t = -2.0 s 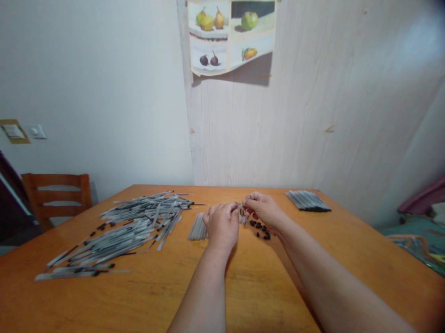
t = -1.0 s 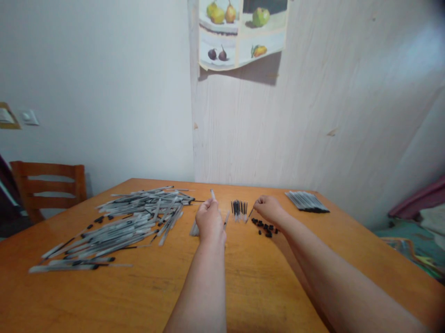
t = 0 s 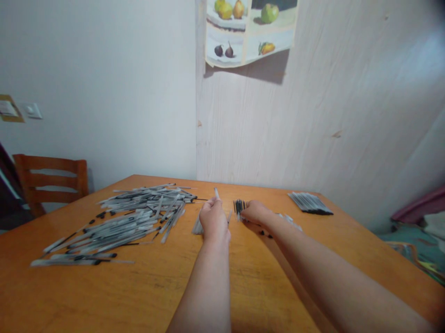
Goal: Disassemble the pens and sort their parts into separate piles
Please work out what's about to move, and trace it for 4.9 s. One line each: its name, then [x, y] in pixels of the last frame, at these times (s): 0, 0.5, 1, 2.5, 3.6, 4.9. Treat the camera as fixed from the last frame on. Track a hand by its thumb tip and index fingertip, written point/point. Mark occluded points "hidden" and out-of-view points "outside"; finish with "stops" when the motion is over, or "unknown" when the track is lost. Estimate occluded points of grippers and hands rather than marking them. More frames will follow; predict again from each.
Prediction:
translucent pen barrel: [218, 197] [218, 197] [218, 197] [221, 199] [251, 219] [258, 225]
thin black ink refill: hidden hidden hidden [248, 199] [276, 187] [274, 197]
left hand: [221, 199]/[219, 198] [221, 199]/[219, 198] [221, 199]/[219, 198] [223, 200]/[222, 199] [255, 211]/[254, 212] [267, 218]/[264, 219]

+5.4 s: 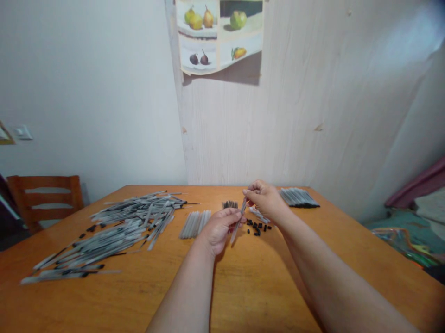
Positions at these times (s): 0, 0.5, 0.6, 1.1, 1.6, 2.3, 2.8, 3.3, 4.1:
small black pen end plug: hidden hidden hidden hidden hidden [244, 221] [250, 200] stops
right hand: [244, 191]/[248, 194] [239, 196]/[242, 203] [239, 196]/[242, 204] [246, 198]/[239, 200] [255, 218]/[256, 221] [250, 231]/[250, 230] [249, 202]/[252, 203] [248, 201]/[250, 201] [249, 199]/[252, 198]

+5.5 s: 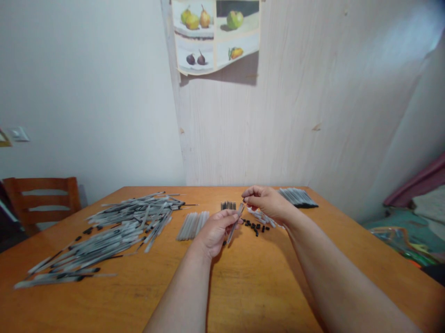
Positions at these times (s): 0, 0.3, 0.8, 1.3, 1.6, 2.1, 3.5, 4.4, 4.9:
right hand: [246, 202]/[243, 199] [246, 203]/[243, 200] [246, 205]/[243, 201] [245, 204]/[243, 202] [244, 200]/[245, 204] [243, 202]/[248, 207] [245, 199]/[247, 204] [242, 194]/[254, 207] [245, 200]/[249, 205]

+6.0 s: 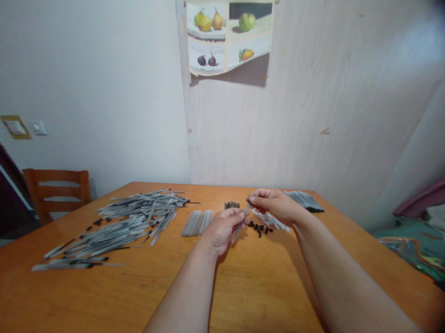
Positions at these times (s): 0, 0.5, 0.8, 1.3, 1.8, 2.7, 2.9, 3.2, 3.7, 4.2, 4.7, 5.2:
translucent pen barrel: [241, 224] [241, 223] [240, 221] [242, 223] [242, 220] [242, 216] [242, 215] [241, 216] [238, 218] stops
small black pen end plug: [250, 203] [250, 203] [249, 198] [249, 200] [248, 200] [246, 201] [247, 201] [244, 200] [240, 197] stops
right hand: [249, 199]/[251, 205] [247, 199]/[256, 206] [250, 196]/[251, 202] [250, 198]/[253, 202] [247, 199]/[252, 202] [247, 200]/[252, 203] [246, 199]/[252, 203] [251, 194]/[254, 200] [270, 190]/[274, 194] [291, 222]/[288, 224] [291, 228]/[292, 230] [295, 232]/[299, 234]

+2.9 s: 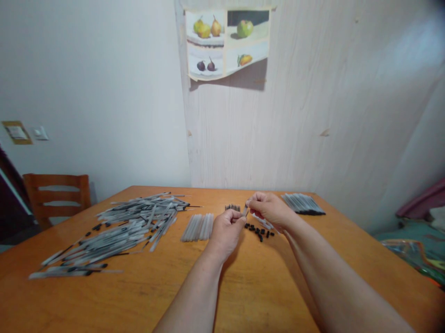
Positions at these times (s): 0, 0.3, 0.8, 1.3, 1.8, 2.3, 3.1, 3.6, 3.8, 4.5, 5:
translucent pen barrel: [243, 219] [242, 220] [239, 222] [238, 222] [238, 222] [238, 222] [232, 213] [234, 215] [234, 215] [239, 217] [240, 216]
small black pen end plug: [247, 204] [244, 204] [241, 201] [239, 200] [239, 201] [239, 201] [221, 198] [219, 198] [220, 198] [225, 200] [224, 202]
clear plastic pen tip: hidden hidden [288, 231] [288, 231] [287, 231] [280, 231] [262, 232] [254, 238] [254, 238] [257, 237] [260, 232]
left hand: [247, 219]/[244, 220] [247, 217]/[244, 219] [246, 213]/[243, 216] [244, 213]/[242, 214] [243, 214]/[242, 216] [243, 214]/[241, 215] [234, 207]/[229, 210] [233, 207]/[230, 210] [233, 207]/[230, 210] [239, 209]/[235, 212] [241, 210]/[238, 212]
right hand: [246, 203]/[252, 207] [251, 198]/[255, 204] [270, 194]/[274, 197] [292, 225]/[290, 227] [292, 232]/[293, 234] [297, 236]/[300, 238] [262, 237]/[263, 234] [252, 241]/[253, 241] [252, 240]/[253, 240] [255, 239]/[256, 240] [256, 232]/[258, 235]

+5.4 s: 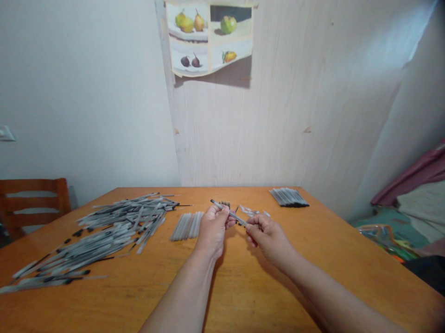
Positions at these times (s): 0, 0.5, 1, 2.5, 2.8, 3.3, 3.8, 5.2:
translucent pen barrel: [229, 213] [229, 213] [229, 213] [234, 218] [235, 215] [236, 215] [237, 218] [247, 207]
small black pen end plug: [212, 201] [212, 202] [212, 201] [230, 196] [244, 203] [244, 204] [251, 210] hidden
clear plastic pen tip: [247, 225] [247, 225] [247, 224] [238, 238] hidden hidden hidden [232, 198]
left hand: [230, 206]/[228, 209] [229, 206]/[227, 210] [229, 206]/[228, 210] [239, 212]/[240, 208] [242, 217]/[244, 212] [243, 219]/[244, 215] [242, 222]/[246, 219] [230, 219]/[231, 206]
right hand: [246, 225]/[248, 229] [246, 225]/[248, 228] [246, 225]/[248, 228] [252, 218]/[253, 225] [257, 213]/[256, 218] [253, 217]/[252, 220] [259, 213]/[256, 216] [264, 217]/[264, 222]

